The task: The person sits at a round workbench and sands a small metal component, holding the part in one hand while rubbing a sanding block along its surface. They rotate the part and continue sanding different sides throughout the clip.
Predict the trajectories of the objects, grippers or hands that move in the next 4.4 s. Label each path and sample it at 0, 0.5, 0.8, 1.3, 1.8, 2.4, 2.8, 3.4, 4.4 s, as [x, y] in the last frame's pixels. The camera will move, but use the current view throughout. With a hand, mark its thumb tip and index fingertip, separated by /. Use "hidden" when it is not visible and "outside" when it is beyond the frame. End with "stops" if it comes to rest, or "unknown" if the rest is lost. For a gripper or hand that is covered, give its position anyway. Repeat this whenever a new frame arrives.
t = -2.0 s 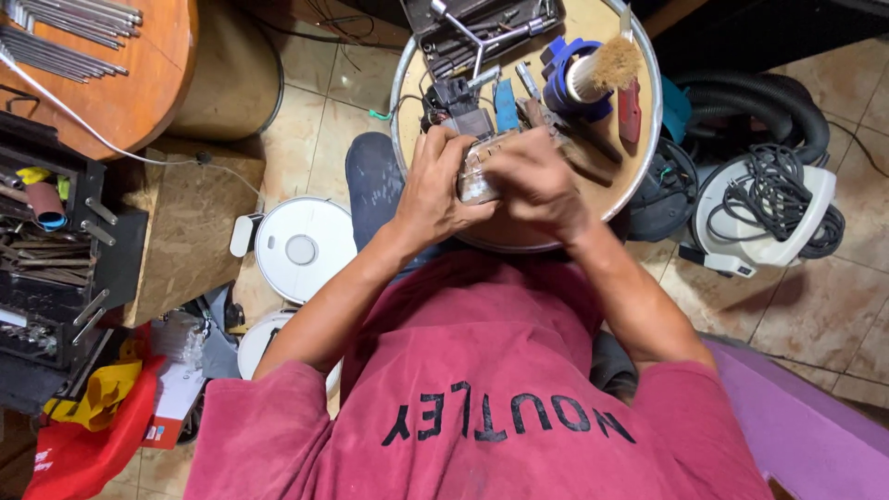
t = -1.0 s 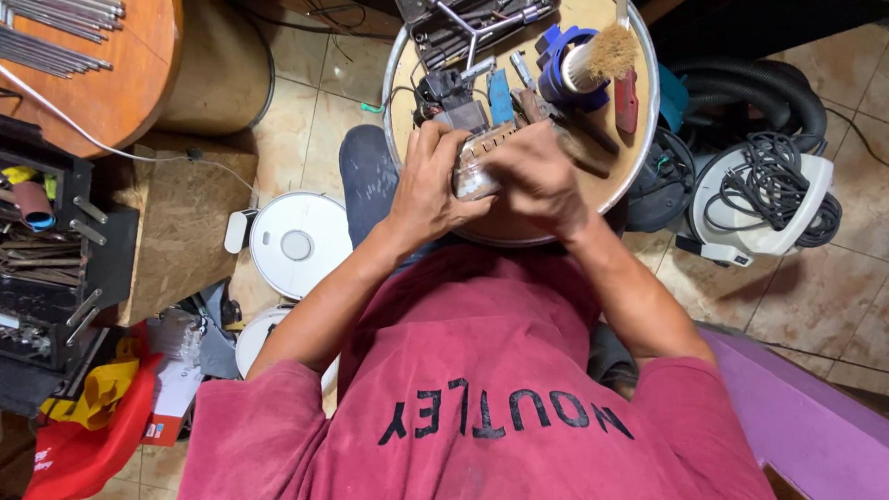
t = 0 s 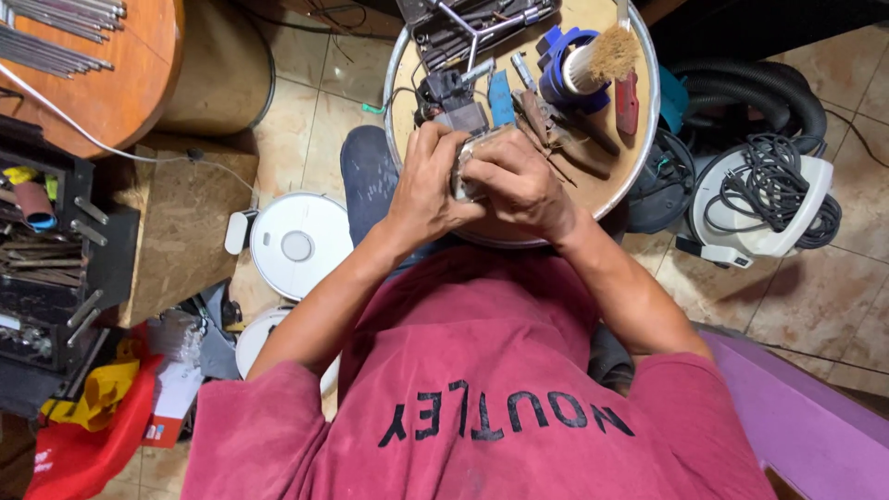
vacuum motor with round metal housing: [468, 150] [475, 151] [476, 151] [469, 152] [478, 150] [479, 149] [495, 141] [471, 141] [474, 144]
left hand: [487, 203]/[469, 141] [493, 200]/[470, 141] [490, 195]/[469, 140] [488, 202]/[469, 145] [491, 200]/[469, 143] [487, 202]/[468, 141] [500, 191]/[480, 131] [484, 198]/[453, 133] [479, 203]/[468, 140]
right hand: [451, 202]/[462, 172] [515, 148]/[507, 151] [515, 153]/[505, 152] [473, 186]/[472, 173] [503, 161]/[496, 161] [529, 146]/[518, 146] [517, 147]/[513, 145] [510, 145]/[503, 140] [471, 193]/[474, 166]

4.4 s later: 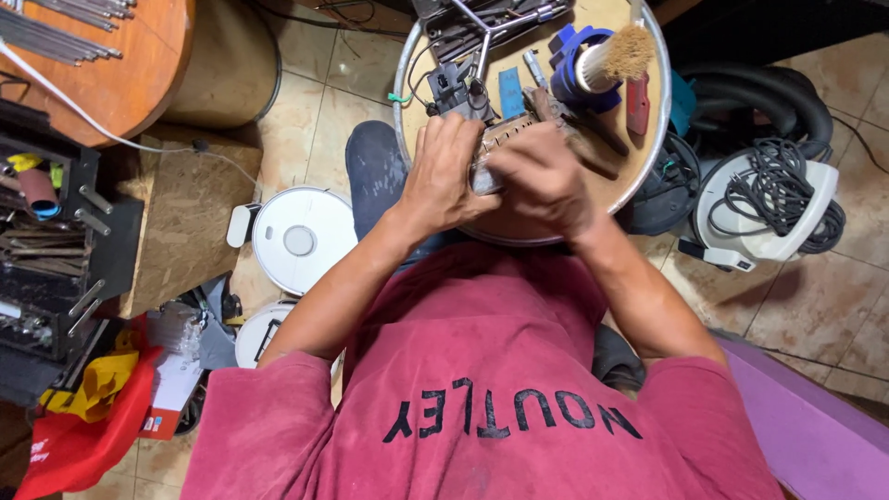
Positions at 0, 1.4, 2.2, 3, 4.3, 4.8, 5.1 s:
right hand: [486, 189]/[489, 163] [517, 160]/[511, 152] [465, 206]/[475, 176] [534, 155]/[522, 146] [546, 151]/[529, 146] [507, 164]/[492, 152] [525, 148]/[505, 149]

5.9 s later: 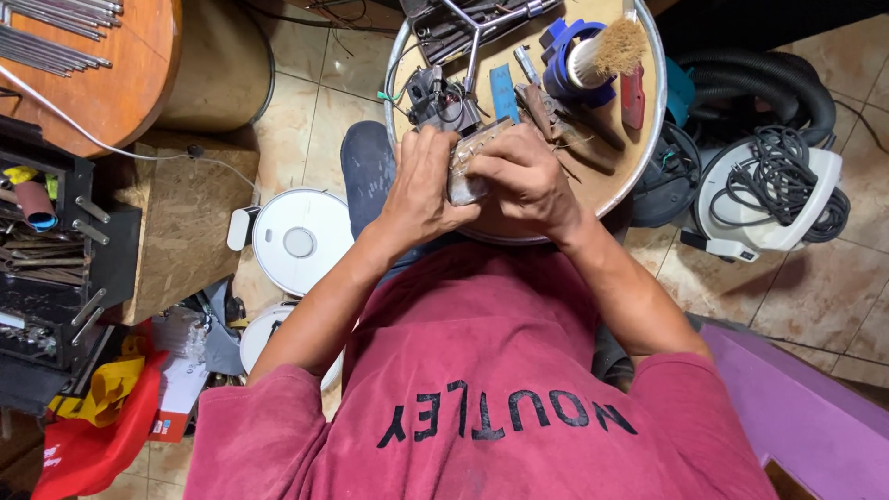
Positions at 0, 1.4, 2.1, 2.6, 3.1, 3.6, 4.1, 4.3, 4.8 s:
small blue-backed sandpaper piece: hidden hidden [488, 159] [486, 159] [487, 163] [487, 168] [488, 172] [451, 185] [480, 183]
left hand: [480, 210]/[460, 144] [479, 214]/[462, 144] [491, 195]/[468, 131] [488, 207]/[463, 133] [476, 215]/[472, 138] stops
right hand: [470, 177]/[471, 173] [475, 164]/[467, 159] [499, 157]/[487, 150] [496, 157]/[487, 152] [482, 165]/[472, 165] [474, 166]/[466, 169] [503, 160]/[495, 165] [458, 203]/[463, 182] [501, 172]/[488, 177]

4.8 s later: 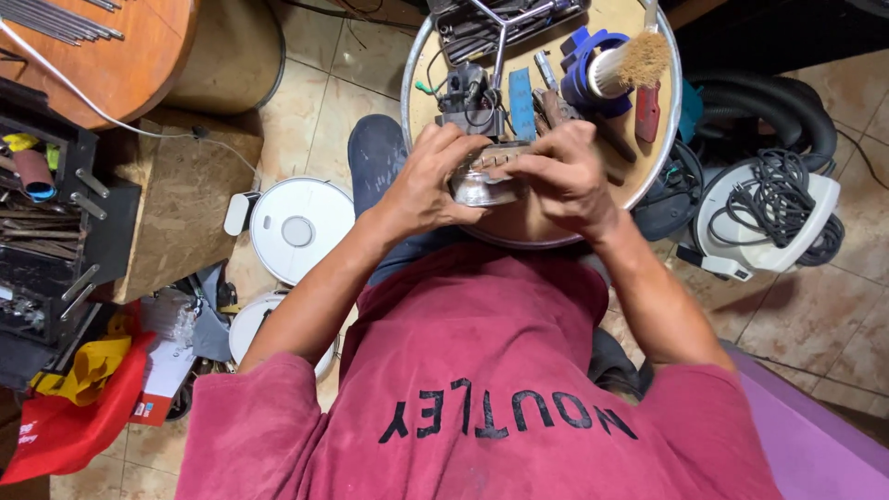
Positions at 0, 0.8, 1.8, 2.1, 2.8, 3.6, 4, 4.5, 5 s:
small blue-backed sandpaper piece: [497, 178] [496, 174] [510, 175] [509, 176] [504, 177] [485, 180] [475, 176] [505, 172] [482, 178]
right hand: [519, 168]/[506, 172] [519, 167]/[502, 171] [526, 168]/[519, 165] [528, 165]/[516, 169] [521, 171]/[511, 169] [501, 189]/[493, 176] [493, 173]/[489, 172] [527, 163]/[516, 165] [502, 186]/[486, 172]

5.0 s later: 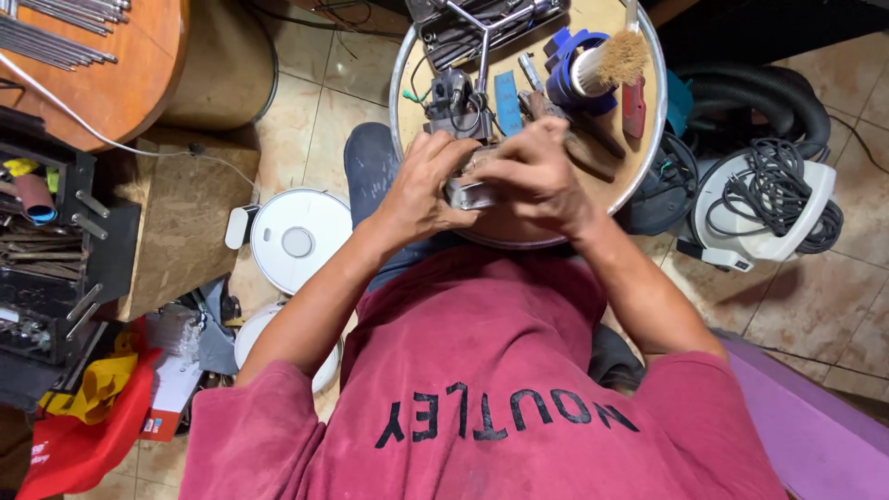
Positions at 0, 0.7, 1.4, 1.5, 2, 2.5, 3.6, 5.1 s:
small blue-backed sandpaper piece: [471, 183] [501, 177] [541, 156] [545, 153] [525, 158] [524, 149] [526, 160] [489, 174]
left hand: [478, 214]/[480, 147] [479, 211]/[477, 144] [485, 211]/[475, 141] [484, 213]/[470, 147] [494, 218]/[478, 152] [511, 189]/[465, 142] [508, 213]/[462, 150] [497, 211]/[471, 145]
right hand: [491, 190]/[475, 177] [514, 165]/[510, 170] [551, 161]/[549, 150] [555, 162]/[555, 150] [532, 167]/[538, 145] [537, 151]/[532, 138] [526, 176]/[531, 147] [510, 179]/[499, 176]

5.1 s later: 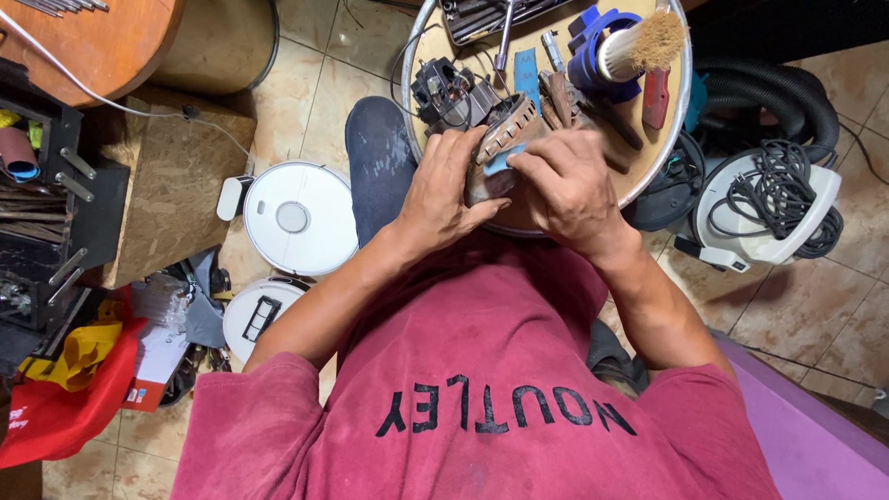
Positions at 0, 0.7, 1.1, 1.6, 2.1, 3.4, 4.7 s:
small blue-backed sandpaper piece: [503, 161] [479, 176] [500, 155] [492, 168] [483, 180] [523, 138] [505, 159]
right hand: [524, 167]/[513, 163] [472, 201]/[480, 170] [521, 169]/[500, 146] [507, 177]/[493, 154] [482, 204]/[480, 172] [539, 136]/[520, 129] [534, 164]/[505, 147]

